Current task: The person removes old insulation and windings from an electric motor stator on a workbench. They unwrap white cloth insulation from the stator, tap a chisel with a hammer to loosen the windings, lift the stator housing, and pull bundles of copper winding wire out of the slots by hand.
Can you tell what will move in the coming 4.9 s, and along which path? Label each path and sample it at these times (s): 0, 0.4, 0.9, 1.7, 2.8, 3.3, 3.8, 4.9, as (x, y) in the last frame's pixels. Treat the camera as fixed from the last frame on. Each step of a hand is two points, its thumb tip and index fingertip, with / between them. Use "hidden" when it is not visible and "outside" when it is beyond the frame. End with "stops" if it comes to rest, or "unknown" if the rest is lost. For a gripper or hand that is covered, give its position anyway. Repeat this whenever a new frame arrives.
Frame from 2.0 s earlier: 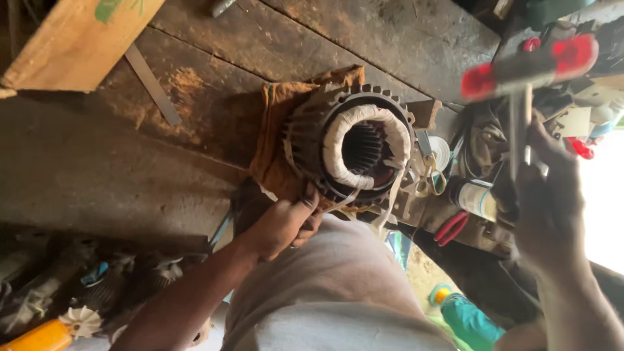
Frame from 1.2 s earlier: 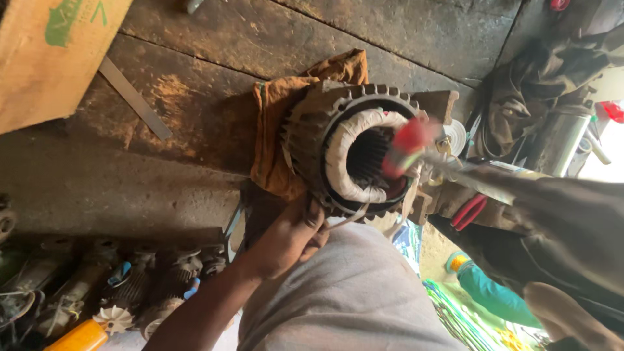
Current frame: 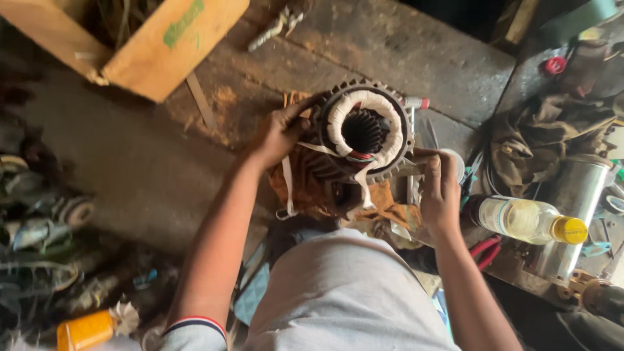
white cloth tape strip: (290, 175) (290, 175) (342, 206) (341, 221) (366, 204) (383, 204) (423, 271) (376, 188)
left hand: (306, 123)/(318, 94) (308, 127)/(318, 100) (301, 231)/(320, 223) (325, 210)/(335, 204) (343, 180)/(349, 175) (358, 156)/(361, 149) (350, 164)/(362, 162) (359, 170)/(365, 165)
right hand: (433, 159)/(421, 152) (391, 117)/(482, 74) (351, 217)/(339, 212) (340, 226)/(349, 205) (366, 186)/(384, 175) (371, 205)/(390, 188) outside/(496, 346) (363, 211)/(366, 208)

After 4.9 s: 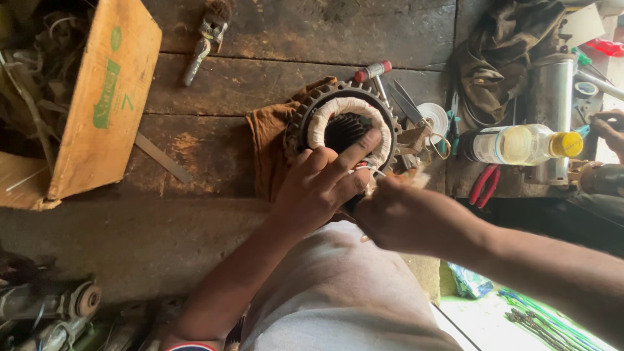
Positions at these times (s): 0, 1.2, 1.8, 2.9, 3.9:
white cloth tape strip: (375, 175) (366, 187) (366, 196) (368, 179) (366, 194)
left hand: (360, 178)/(365, 174) (343, 183)/(349, 175) (349, 200)/(353, 190) (355, 194)/(358, 193) (363, 206)/(351, 189)
right hand: (377, 211)/(379, 207) (389, 180)/(391, 161) (410, 164)/(410, 150) (377, 149)/(370, 138) (354, 167)/(357, 161)

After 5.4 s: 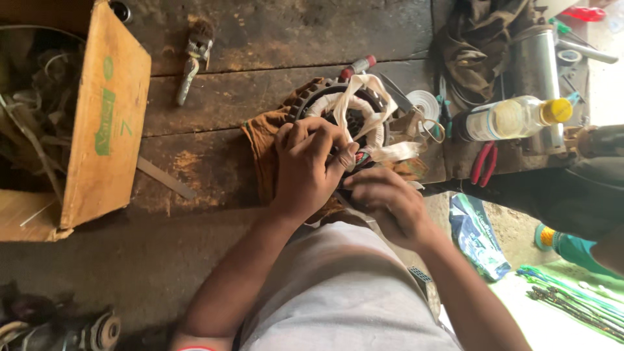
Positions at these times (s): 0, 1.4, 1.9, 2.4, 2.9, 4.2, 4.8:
red-tipped mallet: (362, 73) (362, 73) (362, 73) (362, 73) (362, 73) (419, 55) (386, 112)
white cloth tape strip: (366, 102) (399, 216) (390, 234) (342, 194) (336, 188) (342, 199) (338, 205)
left hand: (357, 147)/(343, 142) (357, 147)/(348, 133) (363, 174)/(348, 159) (309, 192)/(327, 204) (295, 171)/(316, 200) (310, 181)/(331, 185) (308, 185)/(326, 199)
right hand: (373, 200)/(362, 194) (479, 260)/(479, 262) (397, 343)/(408, 341) (437, 266)/(397, 282) (403, 124)/(398, 110) (475, 168)/(450, 140) (453, 161)/(431, 134)

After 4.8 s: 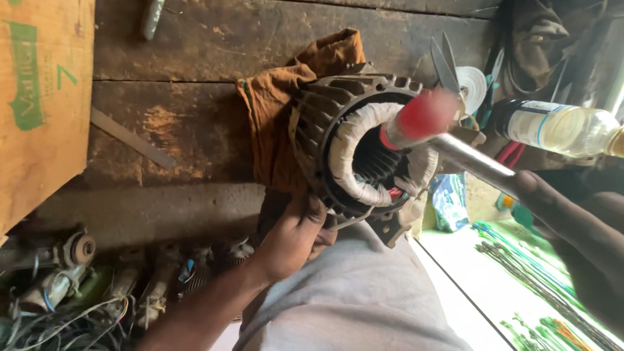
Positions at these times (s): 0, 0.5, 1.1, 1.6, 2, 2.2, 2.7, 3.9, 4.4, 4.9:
electric motor stator: (367, 149) (372, 147) (376, 149) (376, 149) (376, 149) (376, 149) (376, 149) (379, 153) stops
red-tipped mallet: (453, 146) (537, 69) (436, 168) stops
white cloth tape strip: (351, 220) (349, 212) (414, 265) (415, 261) (411, 233) (422, 251) (405, 254) (420, 192) (484, 219) (529, 197)
left hand: (320, 195)/(336, 205) (315, 193)/(335, 190) (413, 312)/(432, 295) (395, 246)/(408, 247) (414, 287)/(428, 286) (391, 241)/(398, 237) (377, 231)/(386, 223) (409, 209)/(388, 170) (384, 189)/(394, 191) (401, 195)/(400, 203)
right hand: (512, 220)/(499, 184) (515, 155)/(520, 122) (455, 290)/(419, 266) (429, 269)/(438, 260) (427, 238)/(417, 230) (418, 231)/(421, 228) (407, 238)/(401, 231) (431, 178)/(425, 168) (531, 241)/(535, 223) outside

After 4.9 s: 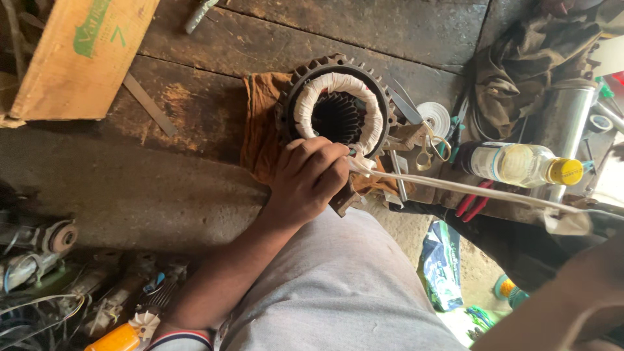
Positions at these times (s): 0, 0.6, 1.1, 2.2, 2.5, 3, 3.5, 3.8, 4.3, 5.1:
electric motor stator: (336, 117) (335, 115) (329, 114) (327, 115) stops
white cloth tape strip: (463, 189) (391, 184) (369, 165) (372, 161) (424, 81) (419, 89) (419, 91) (415, 100) (423, 104) (439, 103)
left hand: (350, 162)/(346, 162) (338, 148)/(346, 142) (348, 165)/(351, 149) (341, 169)/(342, 179) (343, 169)/(343, 179) (343, 168)/(341, 175) (346, 174)/(336, 185) (345, 173)/(337, 183) stops
right hand: (599, 230)/(604, 215) (487, 150)/(484, 131) (401, 165)/(395, 144) (396, 142)/(365, 122) (373, 150)/(348, 143) (352, 144)/(338, 137) (343, 143)/(346, 135) (358, 151)/(350, 135) (356, 153)/(348, 133) (354, 149)/(344, 145)

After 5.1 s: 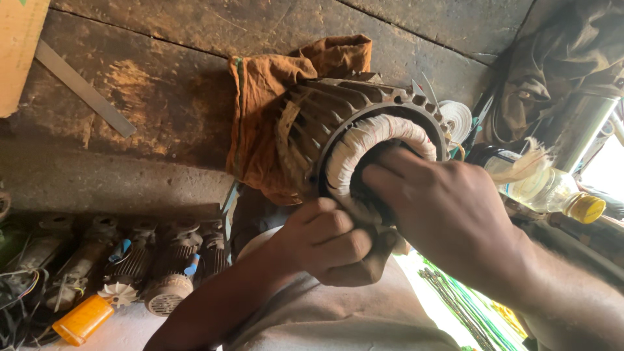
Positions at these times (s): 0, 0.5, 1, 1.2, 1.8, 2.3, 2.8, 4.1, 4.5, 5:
electric motor stator: (363, 156) (364, 157) (360, 152) (368, 162) (378, 167) (379, 167) (382, 172) (377, 169) (376, 163) (376, 163)
red-tipped mallet: hidden hidden (435, 231) (435, 231) (435, 231) (435, 231) (435, 231) (435, 231) (435, 231) (410, 159)
white cloth tape strip: (522, 166) (400, 230) (386, 196) (387, 197) (416, 193) (428, 305) (376, 182) (389, 257) (389, 296) (326, 282)
left hand: (383, 231)/(378, 247) (380, 224)/(382, 225) (376, 202)/(370, 194) (386, 203)/(375, 196) (394, 189)/(397, 173) (406, 192)/(407, 167) (392, 219)/(416, 179) (389, 220)/(375, 204) (373, 264)/(382, 254) (286, 192)/(316, 214)
right hand: (387, 187)/(373, 179) (385, 179)/(374, 172) (372, 181)/(365, 153) (372, 162)/(363, 159) (415, 256)/(430, 262) outside (371, 202)/(393, 196) (383, 318)/(377, 320) outside (399, 146)/(413, 131)

